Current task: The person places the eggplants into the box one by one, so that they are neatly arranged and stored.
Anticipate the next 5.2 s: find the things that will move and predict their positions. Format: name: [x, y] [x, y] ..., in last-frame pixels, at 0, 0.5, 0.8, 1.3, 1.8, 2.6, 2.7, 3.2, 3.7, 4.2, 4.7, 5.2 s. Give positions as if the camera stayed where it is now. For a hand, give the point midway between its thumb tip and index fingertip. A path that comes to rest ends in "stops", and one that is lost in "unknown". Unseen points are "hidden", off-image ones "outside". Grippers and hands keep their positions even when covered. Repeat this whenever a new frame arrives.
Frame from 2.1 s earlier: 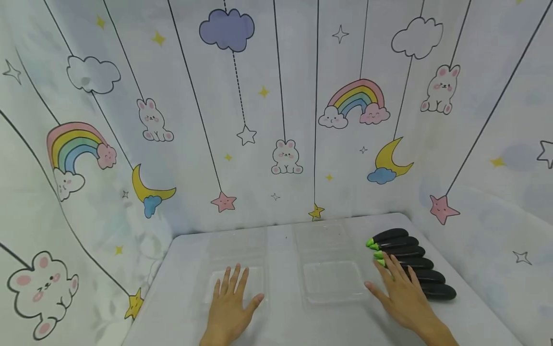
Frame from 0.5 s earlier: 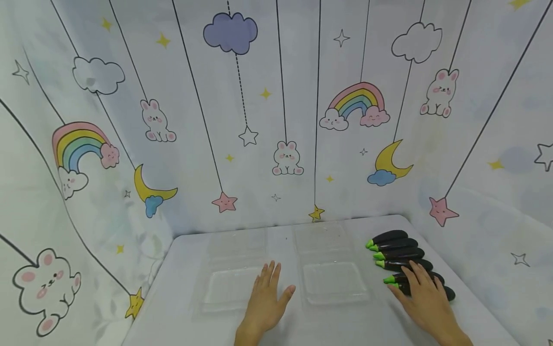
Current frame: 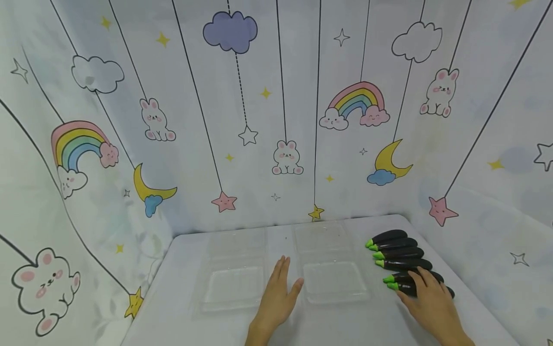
dark eggplant with green stem: [423, 290] [423, 290] [423, 290] [423, 290] [420, 289] [420, 289] [419, 287] [416, 280] [408, 273] [399, 267] [386, 262] [374, 257]
right hand: [408, 285] [419, 289] [423, 291] [426, 292] [426, 294] [425, 294] [425, 293] [422, 285] [417, 277] [404, 270] [393, 265] [380, 260]

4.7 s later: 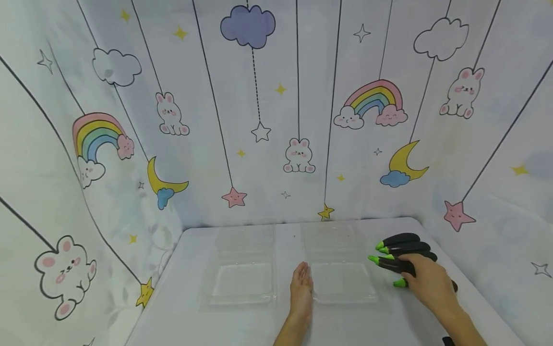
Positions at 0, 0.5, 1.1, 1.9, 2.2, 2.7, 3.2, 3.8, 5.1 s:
dark eggplant with green stem: [401, 266] [388, 261] [371, 256] [355, 254] [350, 255] [345, 255] [341, 255] [338, 261] [341, 262]
right hand: [405, 269] [392, 263] [376, 258] [359, 256] [354, 256] [349, 256] [345, 258] [343, 262] [347, 263]

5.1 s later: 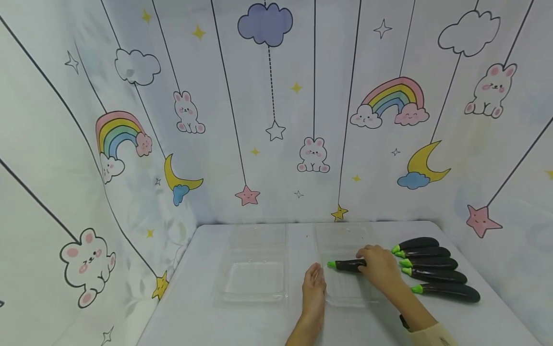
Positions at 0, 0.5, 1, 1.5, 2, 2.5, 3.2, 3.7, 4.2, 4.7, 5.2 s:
dark eggplant with green stem: [448, 291] [448, 291] [448, 291] [448, 291] [448, 291] [448, 291] [448, 291] [444, 290] [445, 292] [444, 287] [438, 278]
right hand: [361, 266] [369, 265] [381, 265] [396, 271] [407, 275] [420, 280] [443, 290] [449, 291] [449, 292] [445, 289] [441, 280]

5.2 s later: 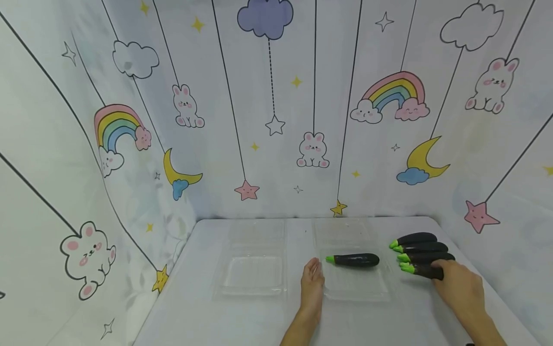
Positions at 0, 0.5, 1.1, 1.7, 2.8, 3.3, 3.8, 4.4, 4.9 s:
dark eggplant with green stem: [435, 273] [429, 267] [413, 263] [390, 261] [365, 261] [360, 264] [357, 267] stops
right hand: [438, 275] [431, 269] [414, 265] [392, 263] [368, 263] [363, 266] [360, 269] [359, 272] [359, 274]

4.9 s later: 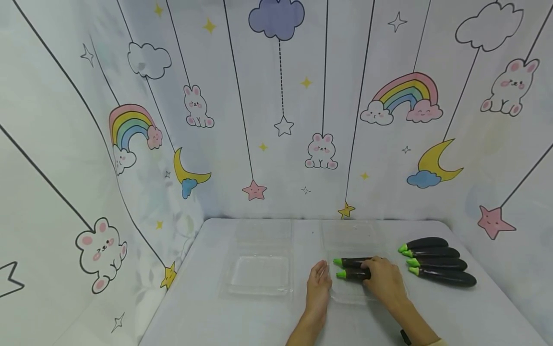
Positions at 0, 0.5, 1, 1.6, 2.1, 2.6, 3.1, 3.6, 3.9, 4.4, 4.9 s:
right hand: [367, 278] [369, 276] [376, 270] [396, 263] [413, 267] [434, 270] [441, 273] [445, 277] [445, 276] [445, 278] [442, 273]

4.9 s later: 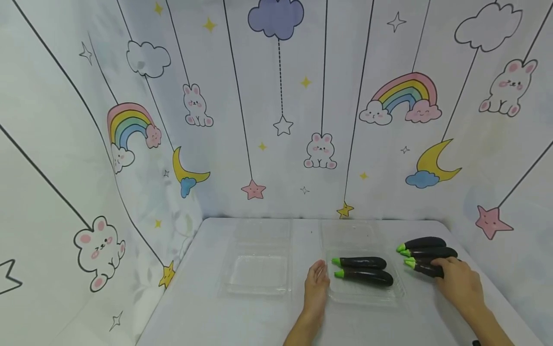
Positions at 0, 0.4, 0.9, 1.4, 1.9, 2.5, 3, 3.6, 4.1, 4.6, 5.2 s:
dark eggplant with green stem: [439, 272] [436, 268] [426, 267] [416, 267] [403, 270] [394, 272] [384, 274] [371, 278] [367, 281] [365, 284] [365, 287]
right hand: [440, 273] [438, 270] [427, 269] [417, 270] [404, 273] [395, 274] [388, 276] [373, 279] [368, 285] [367, 288] [365, 289]

